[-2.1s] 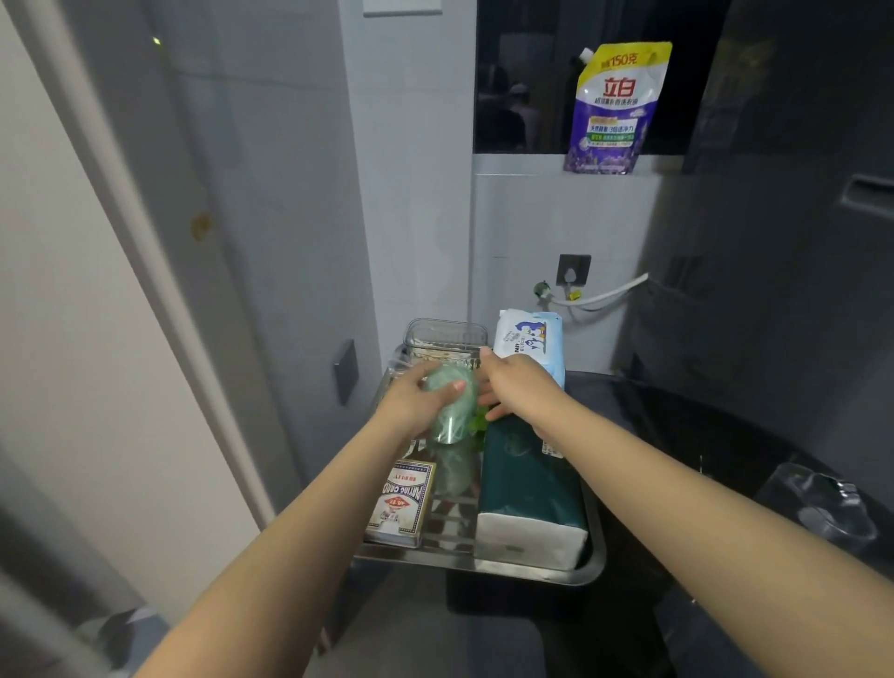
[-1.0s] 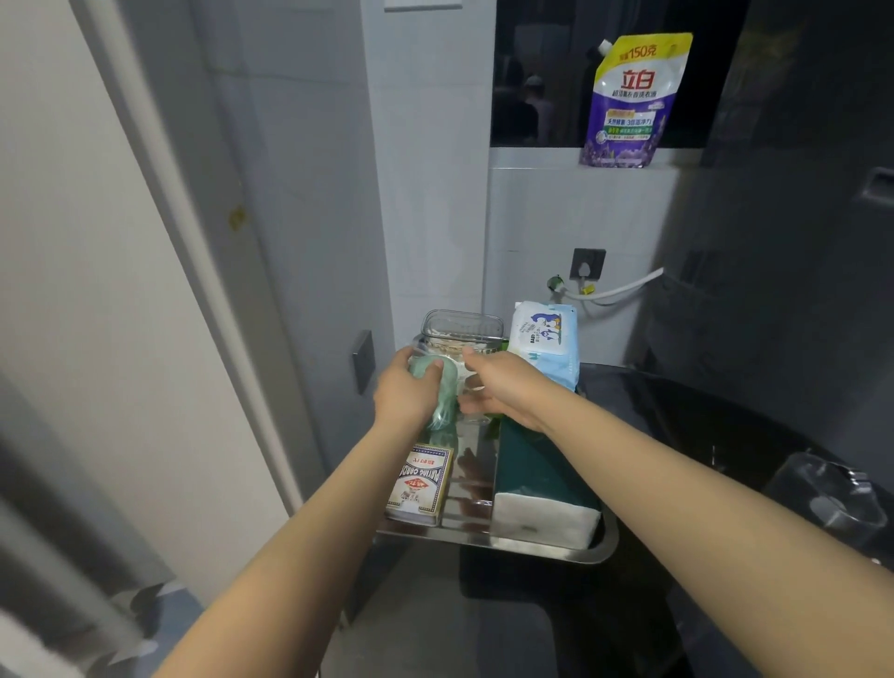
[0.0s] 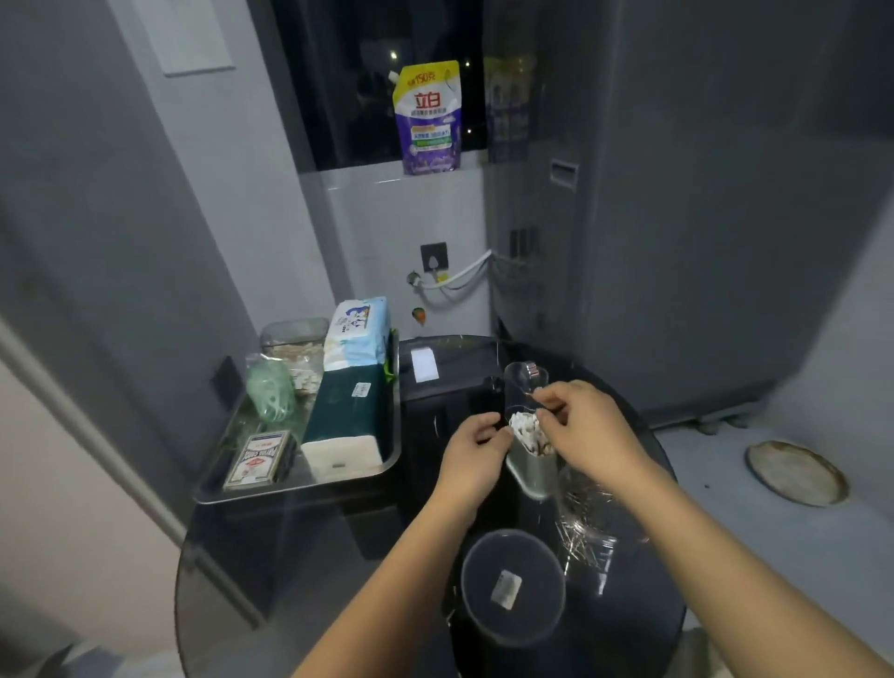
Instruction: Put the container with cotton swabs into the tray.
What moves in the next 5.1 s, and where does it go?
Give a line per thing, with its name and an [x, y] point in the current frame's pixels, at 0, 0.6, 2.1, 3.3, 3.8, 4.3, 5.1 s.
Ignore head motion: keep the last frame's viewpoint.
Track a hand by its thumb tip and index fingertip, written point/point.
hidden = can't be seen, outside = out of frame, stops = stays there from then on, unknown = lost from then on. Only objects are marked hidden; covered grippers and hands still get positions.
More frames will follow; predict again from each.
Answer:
pale green cotton swab container: [531, 454] [534, 448] [439, 430] [440, 427] [446, 428] [450, 419] [321, 372]
clear swab container cover: [525, 384] [525, 384] [498, 377] [483, 378] [474, 389] [462, 402] [328, 348]
left hand: [512, 427]/[504, 412] [542, 469]/[530, 411] [473, 439]/[437, 392] [471, 436]/[440, 394] [479, 446]/[446, 391] [472, 448]/[454, 399] [349, 382]/[318, 349]
right hand: [537, 410]/[529, 393] [549, 406]/[559, 432] [504, 350]/[498, 324] [495, 355]/[488, 327] [477, 375]/[471, 342] [462, 398]/[454, 365] [324, 350]/[335, 319]

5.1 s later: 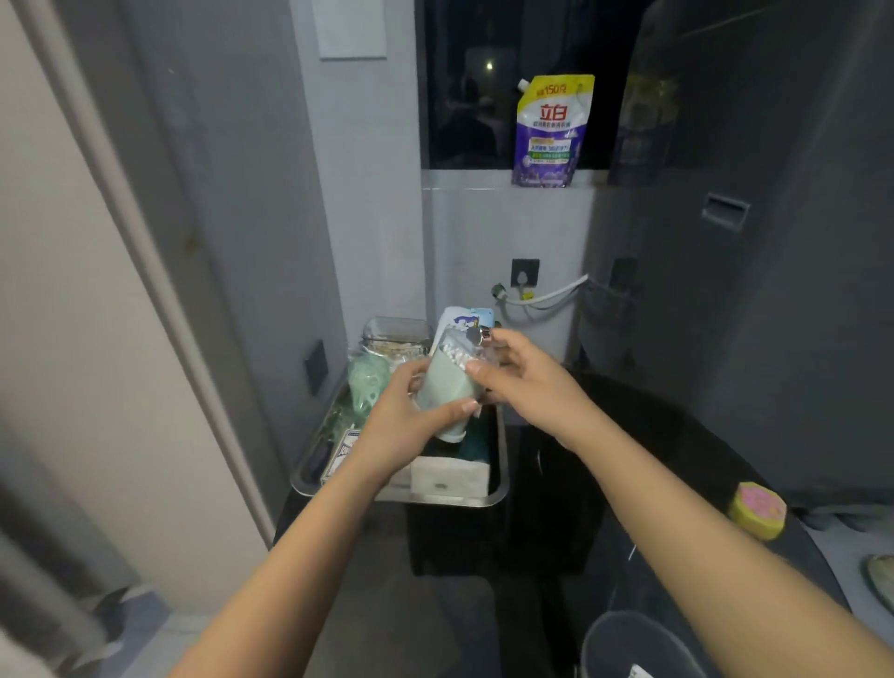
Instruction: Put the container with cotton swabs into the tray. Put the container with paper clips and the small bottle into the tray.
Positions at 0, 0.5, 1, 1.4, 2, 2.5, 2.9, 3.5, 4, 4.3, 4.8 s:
pale green cotton swab container: [448, 384] [401, 391] stops
clear swab container cover: [460, 361] [406, 366] [400, 371] stops
round clear lid with sticker: [643, 653] [643, 653] [643, 653] [643, 653] [643, 653] [643, 653] [643, 653] outside [731, 598] [774, 587] [718, 579]
clear round paper clip container: [751, 616] [751, 616] [751, 616] [751, 616] [751, 616] [751, 616] [751, 616] [751, 616] [751, 616] [751, 616] [717, 632]
left hand: [480, 403]/[440, 357] [407, 396]/[395, 369] [398, 407]/[398, 398] [391, 398]/[387, 407] [404, 403]/[394, 400] [568, 527]/[565, 524] [602, 596]/[603, 598] [603, 605]/[605, 605] [651, 573]/[675, 566] [707, 589]/[718, 567] [698, 676]/[676, 554]
right hand: [461, 364]/[468, 330] [390, 369]/[398, 341] [388, 369]/[396, 341] [383, 361]/[400, 334] [417, 389]/[426, 360] [593, 526]/[580, 508] outside/[595, 573] outside/[596, 594] [721, 671]/[696, 504] [764, 643]/[747, 539] [704, 630]/[704, 510]

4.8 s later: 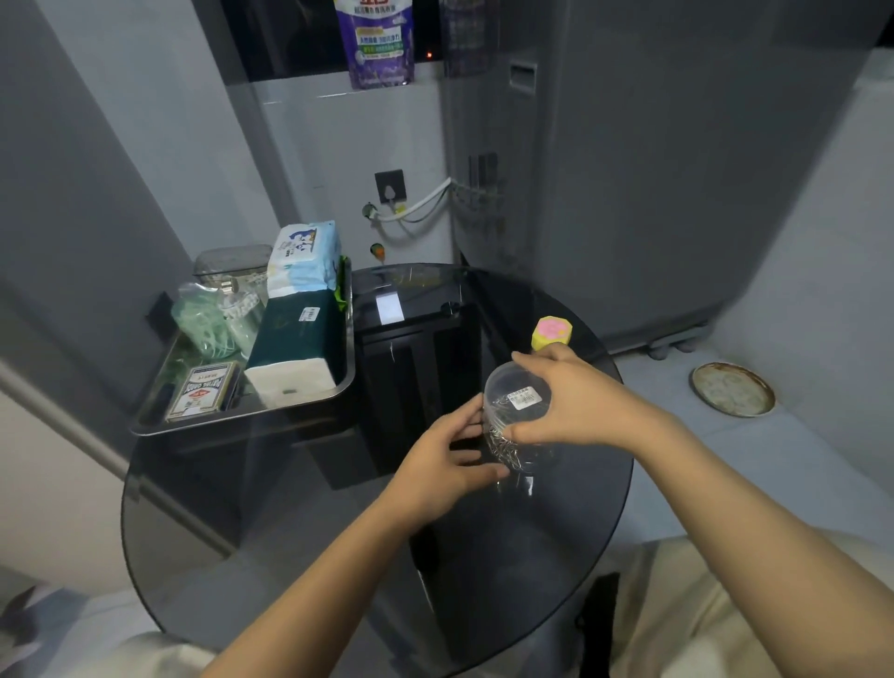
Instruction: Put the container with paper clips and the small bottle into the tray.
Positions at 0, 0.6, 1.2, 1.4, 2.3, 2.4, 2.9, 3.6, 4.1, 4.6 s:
round clear lid with sticker: [520, 396] [413, 378] [400, 384] [408, 395] [421, 401] [419, 402] [396, 402] [378, 412] [278, 374] [149, 357]
clear round paper clip container: [522, 435] [390, 405] [379, 408] [381, 411] [386, 414] [382, 414] [372, 420] [362, 432] [239, 416] [36, 402]
left hand: [506, 469]/[490, 388] [416, 416]/[397, 357] [412, 427]/[386, 368] [425, 440]/[383, 373] [434, 447]/[395, 368] [430, 447]/[393, 365] [381, 376]/[406, 388] [361, 379]/[393, 391] [249, 363]/[307, 379] [137, 338]/[198, 333]
right hand: [501, 433]/[509, 347] [405, 389]/[393, 334] [387, 388]/[383, 352] [385, 379]/[401, 376] [393, 392]/[394, 368] [391, 388]/[390, 370] [402, 374]/[401, 370] [379, 365]/[366, 390] [282, 414]/[298, 332] [135, 355]/[208, 329]

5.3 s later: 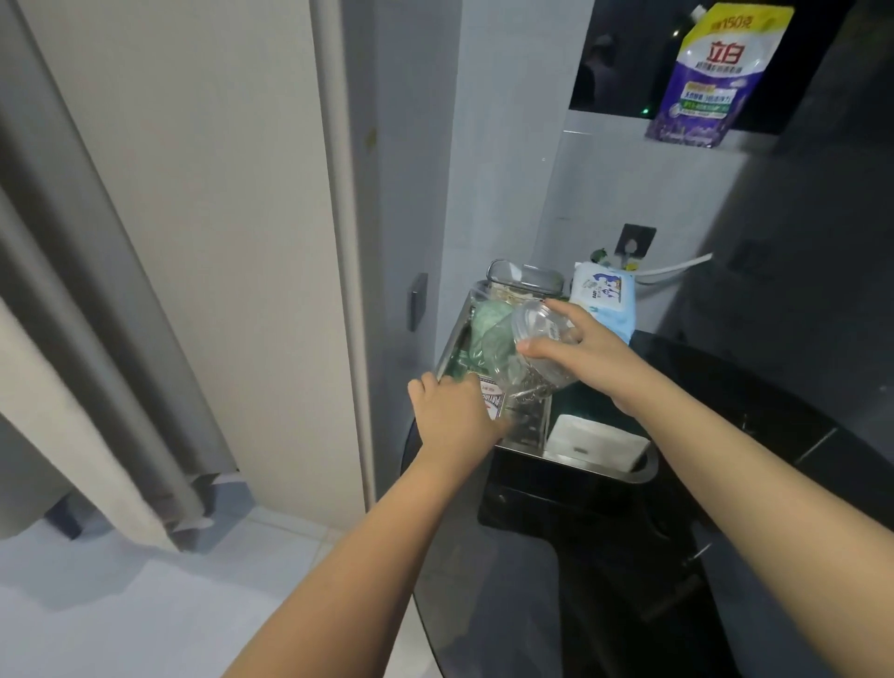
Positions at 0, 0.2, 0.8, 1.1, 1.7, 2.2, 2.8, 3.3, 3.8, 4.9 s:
round clear lid with sticker: [548, 340] [551, 337] [555, 331] [503, 369] [504, 380] stops
clear round paper clip container: [535, 359] [540, 357] [544, 352] [497, 393] [501, 404] stops
playing card box: [486, 398] [487, 397] [459, 357] [440, 343] [472, 350] [544, 356] [553, 402] [549, 405] [560, 412] [560, 412]
small pink bottle with yellow cap: outside outside outside outside outside outside outside outside outside [800, 480]
left hand: [508, 409]/[468, 390] [505, 412]/[469, 393] [476, 375]/[427, 346] [455, 363]/[412, 347] [494, 365]/[472, 345] [560, 368]/[546, 373] [536, 362]/[538, 408] [548, 372]/[554, 413] [766, 465]/[783, 460] [862, 530]/[818, 452]
right hand: [516, 340]/[541, 294] [523, 337]/[548, 293] [522, 342]/[549, 282] [473, 404]/[495, 330] [537, 361]/[540, 327] [584, 343]/[566, 328] [548, 359]/[558, 366] [567, 360]/[559, 350] [856, 468]/[820, 444] [845, 500]/[837, 430]

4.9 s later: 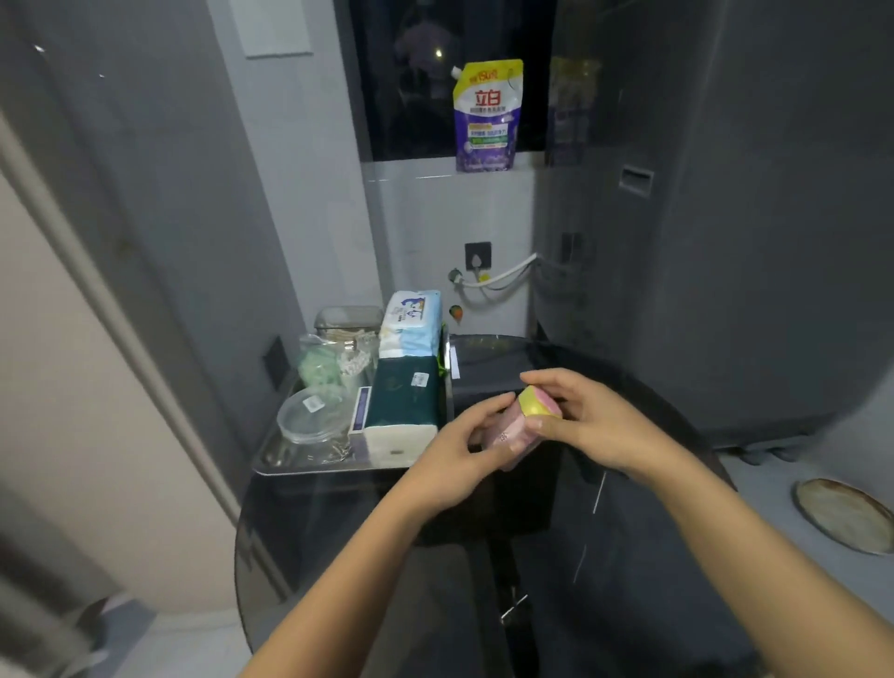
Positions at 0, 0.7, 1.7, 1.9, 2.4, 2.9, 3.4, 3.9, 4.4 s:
green item in clear plastic bag: [320, 365] [320, 365] [320, 365] [328, 369] [451, 380] [519, 387] [543, 373] stops
pale green cotton swab container: [356, 366] [356, 366] [356, 366] [366, 367] [491, 380] [559, 385] [581, 371] [581, 366] [585, 363]
clear swab container cover: [356, 352] [356, 352] [356, 352] [366, 359] [491, 371] [560, 376] [582, 362] [581, 358] [585, 354]
round clear lid with sticker: [314, 412] [314, 412] [314, 412] [333, 431] [474, 448] [558, 454] [592, 436] stops
clear round paper clip container: [319, 432] [319, 432] [319, 432] [338, 446] [474, 465] [555, 472] [588, 453] stops
playing card box: [360, 419] [360, 419] [360, 419] [375, 426] [521, 446] [610, 453] [642, 435] [641, 428] [648, 428]
small pink bottle with yellow cap: [520, 421] [309, 392] [319, 402] [332, 407] [473, 421] [557, 426] [590, 409] [590, 404] [597, 404]
metal tray: [358, 410] [358, 410] [365, 404] [379, 409] [513, 427] [593, 434] [620, 417] stops
left hand: [529, 444]/[518, 397] [298, 403]/[300, 365] [295, 382]/[290, 388] [309, 390]/[299, 392] [460, 409]/[431, 401] [550, 412]/[505, 399] [577, 403]/[527, 389] [572, 393]/[526, 390] [561, 376]/[533, 367]
right hand: [521, 426]/[513, 378] [315, 404]/[324, 371] [389, 391]/[437, 372] [412, 397]/[450, 372] [560, 418]/[599, 387] [649, 421]/[680, 398] [678, 397]/[697, 384] [678, 389]/[687, 383] [662, 383]/[673, 356]

